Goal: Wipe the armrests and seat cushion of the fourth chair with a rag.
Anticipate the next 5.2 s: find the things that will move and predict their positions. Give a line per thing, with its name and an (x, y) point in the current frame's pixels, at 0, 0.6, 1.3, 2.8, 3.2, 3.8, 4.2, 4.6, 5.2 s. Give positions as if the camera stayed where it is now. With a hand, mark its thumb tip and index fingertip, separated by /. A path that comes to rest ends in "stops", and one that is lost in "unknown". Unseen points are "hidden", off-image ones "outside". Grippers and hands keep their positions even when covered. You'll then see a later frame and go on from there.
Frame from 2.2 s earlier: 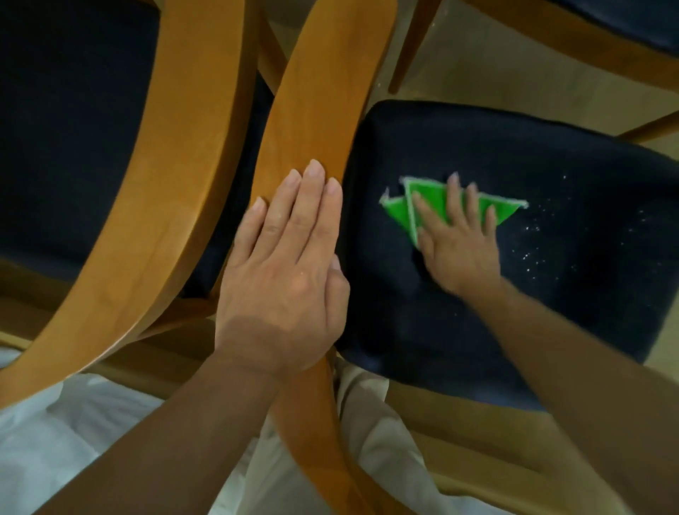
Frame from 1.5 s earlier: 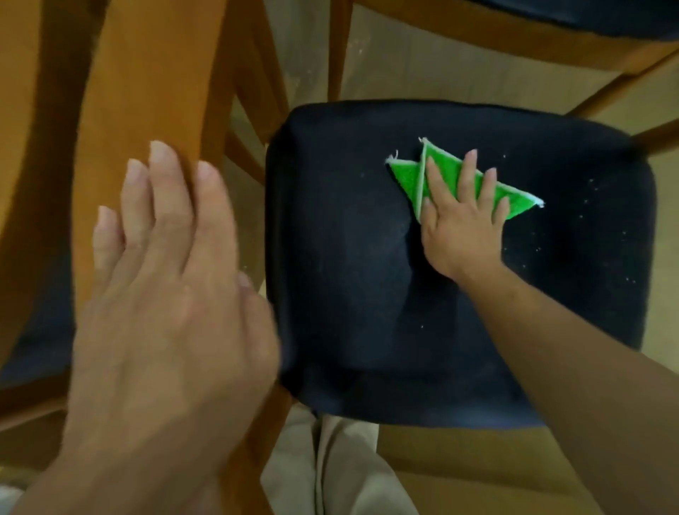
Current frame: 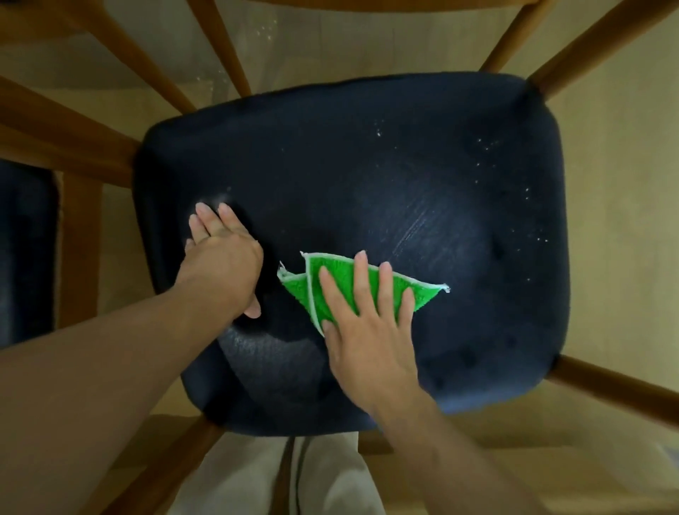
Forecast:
green rag with white trim: (355, 297) (350, 303) (431, 221) (351, 165) (443, 139) (344, 118) (286, 138) (441, 114) (346, 271)
left hand: (254, 316)/(214, 204) (312, 269)/(271, 232) (363, 209)/(361, 207) (237, 294)/(175, 189) (233, 295)/(171, 192) (234, 295)/(172, 193) (235, 297)/(180, 192) (234, 296)/(173, 192) (231, 287)/(176, 187)
right hand: (325, 319)/(326, 259) (400, 299)/(395, 291) (445, 264)/(446, 256) (288, 148)/(334, 105) (399, 125)/(434, 87) (299, 108)/(321, 71) (218, 133)/(236, 94) (391, 84)/(423, 62) (306, 305)/(306, 251)

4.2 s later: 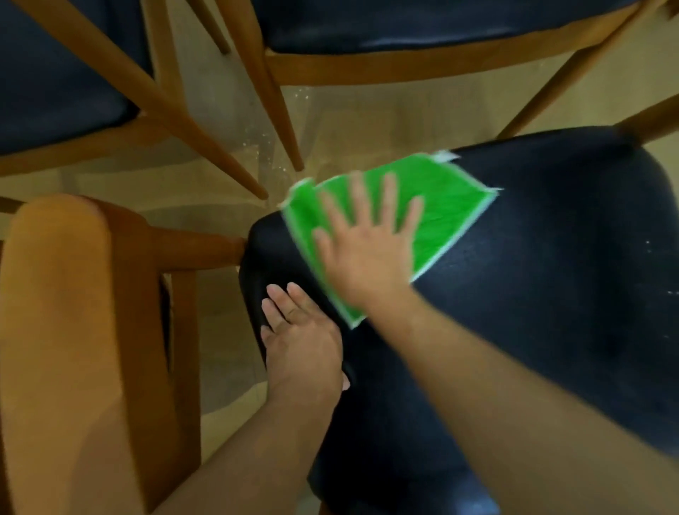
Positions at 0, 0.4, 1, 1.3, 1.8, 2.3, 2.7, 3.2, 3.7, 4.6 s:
green rag with white trim: (382, 223) (535, 179) (460, 347) (563, 209) (579, 266) (645, 339) (588, 196) (638, 353) (634, 230) (576, 354)
left hand: (343, 382)/(283, 287) (342, 381)/(279, 290) (338, 372)/(280, 283) (416, 339)/(359, 250) (447, 322)/(426, 220) (449, 316)/(422, 230) (440, 317)/(421, 241) (439, 314)/(418, 223) (440, 315)/(422, 221) (443, 316)/(423, 216)
right hand: (320, 228)/(328, 186) (482, 159)/(504, 129) (421, 386)/(414, 330) (516, 214)/(544, 168) (521, 273)/(538, 216) (609, 313)/(668, 293) (555, 176)/(591, 136) (624, 323)/(662, 329) (638, 213)/(670, 206) (523, 375)/(542, 320)

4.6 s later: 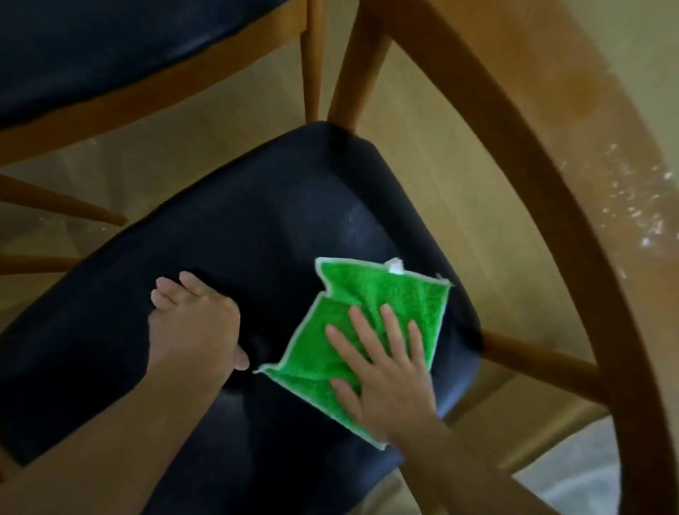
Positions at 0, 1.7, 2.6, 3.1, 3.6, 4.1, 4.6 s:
green rag with white trim: (366, 340) outside (268, 465) (262, 506) hidden outside outside
left hand: (242, 357)/(178, 270) (143, 458)/(118, 450) (235, 493)/(229, 480) (183, 511)/(175, 512) unknown
right hand: (331, 378)/(327, 323) (220, 511)/(285, 463) (293, 466)/(317, 415) (296, 444)/(317, 446) unknown

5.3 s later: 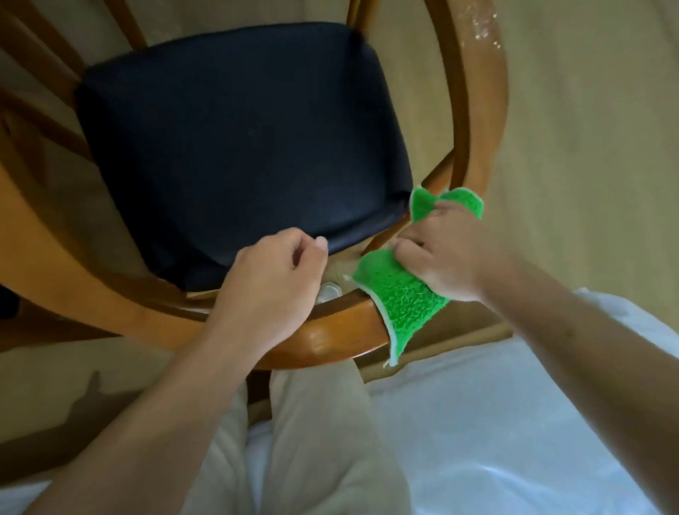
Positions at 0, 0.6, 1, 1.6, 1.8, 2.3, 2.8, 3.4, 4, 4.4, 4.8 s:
green rag with white trim: (416, 265) (455, 204) (443, 223) (462, 59) (451, 31) outside (457, 19) outside outside outside outside
left hand: (321, 234)/(321, 266) (403, 159)/(396, 195) (440, 133)/(438, 167) (423, 72)/(428, 91) (406, 42)/(416, 48) (360, 18)/(362, 27) (318, 89)/(282, 67) (299, 141)/(275, 120) stops
right hand: (386, 229)/(406, 262) (439, 185)/(440, 144) (437, 195)/(502, 158) outside outside outside outside outside outside outside outside

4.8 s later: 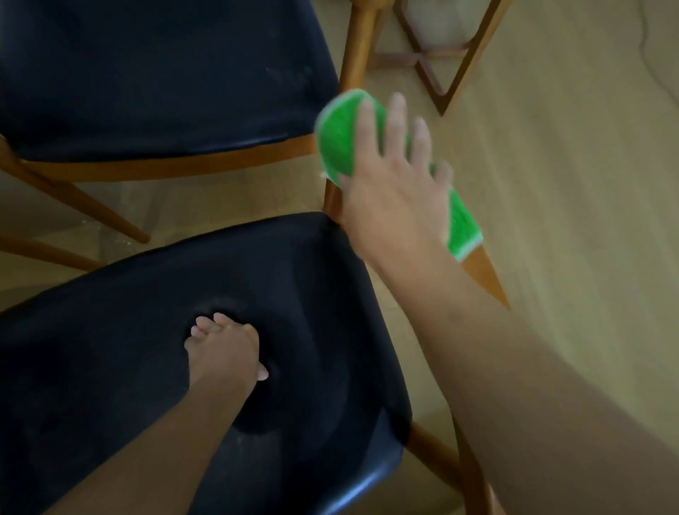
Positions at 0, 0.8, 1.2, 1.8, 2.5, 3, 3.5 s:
green rag with white trim: (393, 181) (434, 257) (453, 304) (370, 370) (122, 438) outside hidden
left hand: (257, 369)/(229, 338) (261, 367)/(234, 334) (262, 369)/(231, 331) (206, 460)/(160, 408) outside/(40, 494) outside unknown
right hand: (352, 190)/(369, 104) (395, 247)/(431, 174) (416, 315)/(438, 228) (339, 366)/(343, 322) (49, 494)/(47, 434) outside unknown

